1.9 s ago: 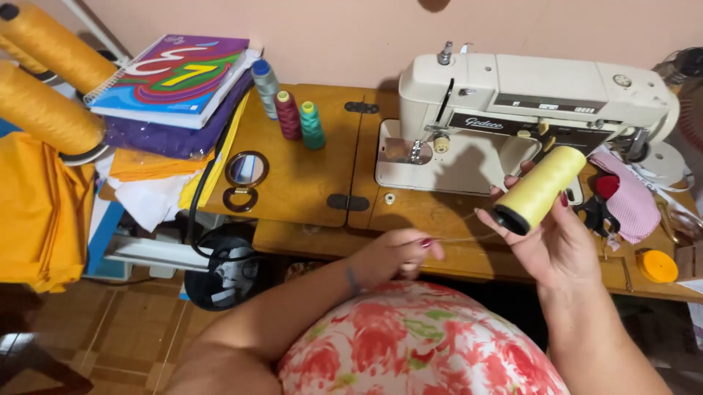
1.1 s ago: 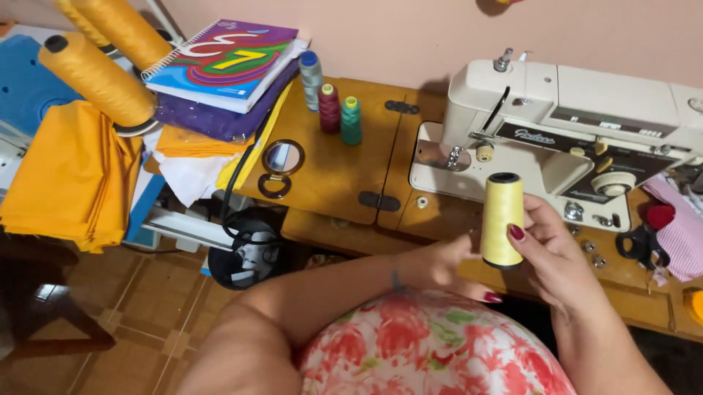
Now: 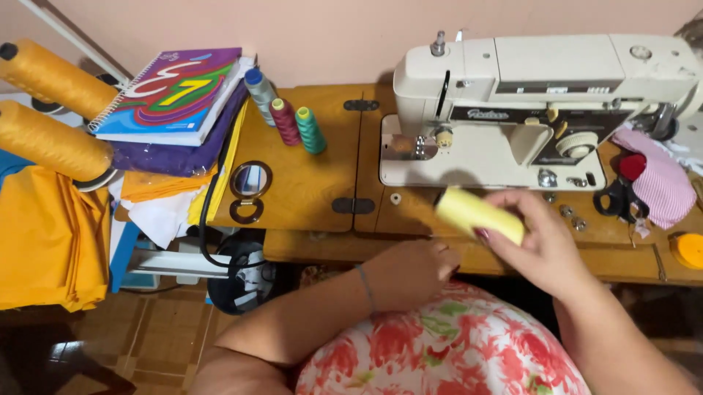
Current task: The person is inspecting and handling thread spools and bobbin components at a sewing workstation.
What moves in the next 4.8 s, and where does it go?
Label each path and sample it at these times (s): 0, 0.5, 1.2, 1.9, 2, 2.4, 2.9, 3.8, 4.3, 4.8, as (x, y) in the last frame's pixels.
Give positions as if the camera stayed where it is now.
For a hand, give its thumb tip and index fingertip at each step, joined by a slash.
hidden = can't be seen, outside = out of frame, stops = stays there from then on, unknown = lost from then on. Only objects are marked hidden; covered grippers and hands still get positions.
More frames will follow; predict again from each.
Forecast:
pale yellow thread spool: (479, 216) (467, 289) (445, 225) (369, 242) (346, 223) (370, 202) (432, 196) stops
bobbin with yellow thread: (395, 199) (395, 199) (395, 199) (395, 199) (395, 199) (418, 206) (471, 212) (478, 255) (486, 256) (474, 242)
left hand: (437, 276)/(439, 277) (438, 257)/(428, 260) (450, 226)/(445, 200) (382, 259)/(377, 224) (361, 232)/(353, 208) (385, 207)/(374, 181) (455, 214)/(442, 163) (461, 261)/(470, 250) (469, 263)/(476, 250) (466, 249)/(467, 237)
right hand: (488, 237)/(488, 206) (484, 296)/(467, 268) (454, 245)/(463, 228) (432, 236)/(422, 221) (414, 213)/(412, 201) (413, 212)/(412, 201) (469, 224)/(472, 206) (634, 238)/(641, 227) outside unknown

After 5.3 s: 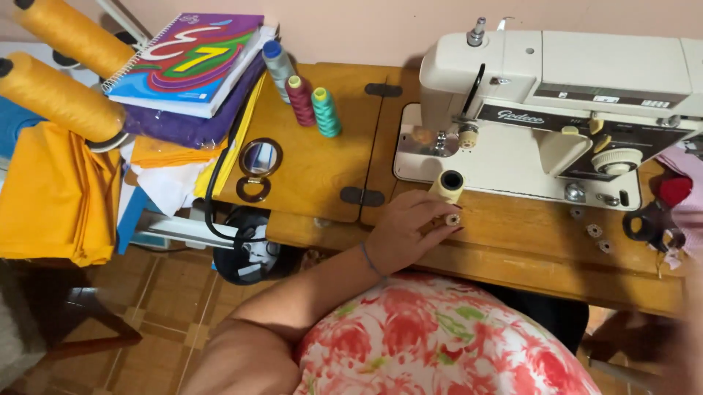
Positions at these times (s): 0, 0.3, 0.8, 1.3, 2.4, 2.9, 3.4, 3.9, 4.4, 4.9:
bobbin with yellow thread: (453, 219) (451, 227) (448, 229) (449, 224) (447, 205) (450, 205) (449, 211) (454, 214) (457, 198) (456, 194)
left hand: (460, 224)/(462, 207) (458, 230)/(461, 214) (458, 230)/(460, 214) (461, 226)/(460, 209) (462, 212)/(453, 195) (462, 212)/(456, 193) (463, 213)/(455, 198) (467, 218)/(460, 200) (460, 213)/(450, 162) (455, 203)/(449, 163)
right hand: (630, 242)/(636, 247) (491, 231)/(496, 228) (478, 225)/(482, 226) (468, 219)/(471, 219) (461, 200)/(463, 200) (467, 205)/(469, 203) (472, 213)/(465, 211) (473, 209)/(469, 206) (462, 191)/(461, 189) (454, 187)/(454, 183)

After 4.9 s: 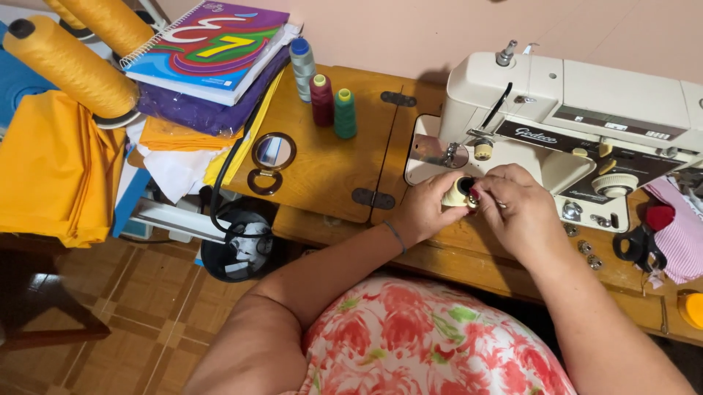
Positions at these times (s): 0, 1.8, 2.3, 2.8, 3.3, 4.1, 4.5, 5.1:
pale yellow thread spool: (459, 192) outside outside hidden hidden hidden hidden hidden
bobbin with yellow thread: (471, 201) outside hidden hidden hidden hidden hidden hidden
green thread spool: (345, 114) (345, 114) (345, 114) (345, 114) (356, 127) (495, 254) (483, 253) (495, 257)
left hand: (469, 209)/(466, 172) (408, 245)/(403, 242) (426, 221)/(431, 221) (376, 177)/(377, 164) (367, 131)/(350, 127) (469, 255)/(468, 236) (464, 262)/(468, 253) (451, 243)/(463, 240)

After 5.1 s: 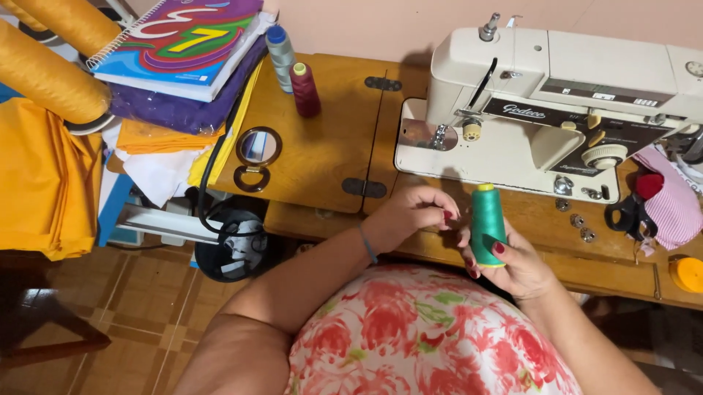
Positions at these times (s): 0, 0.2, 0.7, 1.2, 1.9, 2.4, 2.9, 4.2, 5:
green thread spool: (488, 226) (485, 227) (478, 233) (471, 250) (474, 190) (438, 175) stops
left hand: (443, 216)/(455, 212) (447, 217)/(455, 211) (457, 226)/(456, 225) (412, 177)/(416, 179) (218, 208)/(221, 216) (286, 226)/(291, 232) unknown
right hand: (496, 248)/(471, 212) (491, 252)/(469, 210) (478, 256)/(466, 215) (480, 266)/(454, 228) (465, 212)/(473, 179) (432, 194)/(451, 151) (514, 211)/(529, 188) (602, 384)/outside (639, 247)/(644, 237)

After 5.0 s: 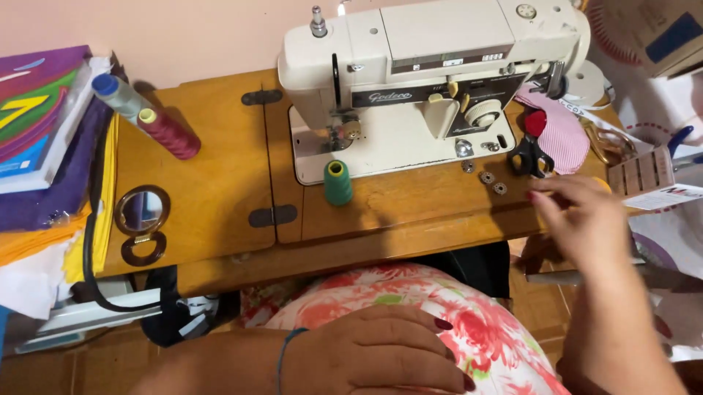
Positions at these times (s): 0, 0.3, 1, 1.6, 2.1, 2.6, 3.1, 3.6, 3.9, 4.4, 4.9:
empty metal bobbin: (500, 189) (495, 185) (446, 214) (375, 256) (355, 250) (369, 249) (371, 247) (372, 246) (372, 245) (370, 252) (369, 246)
left hand: outside/(457, 382) (415, 383)/(437, 365) (383, 295)/(379, 268) (355, 274)/(358, 257) (355, 261)/(355, 236) (361, 260)/(364, 231) (366, 258)/(371, 231) (364, 256)/(369, 236) (362, 259)/(365, 236) (364, 260)/(367, 239) (363, 254)/(368, 235)
right hand: (534, 196)/(535, 184) (492, 193)/(501, 174) (407, 265)/(398, 238) (392, 260)/(374, 230) (479, 295)/(466, 286) (426, 253)/(426, 249) (386, 239)/(383, 230) (386, 240)/(383, 233) (381, 244)/(378, 239) (385, 239)/(380, 239) (390, 261)/(388, 267)

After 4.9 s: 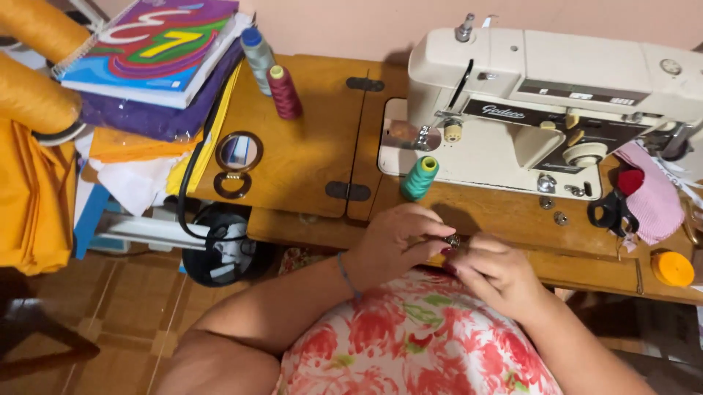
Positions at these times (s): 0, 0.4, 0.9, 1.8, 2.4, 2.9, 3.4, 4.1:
empty metal bobbin: (451, 241) (453, 242) (454, 242) (460, 242) (614, 173) (632, 140) (650, 136) (649, 142)
left hand: (445, 247)/(455, 231) (448, 251)/(454, 234) (452, 252)/(457, 236) (453, 246)/(464, 233) (562, 212)/(587, 169) (552, 200)/(563, 177) (540, 207)/(555, 180) (530, 218)/(542, 183)
right hand: (462, 263)/(457, 269) (462, 266)/(456, 273) (467, 267)/(460, 269) (471, 260)/(459, 247) (600, 169)/(612, 171) (626, 140)/(639, 145) (640, 142)/(633, 150) (642, 139)/(627, 154)

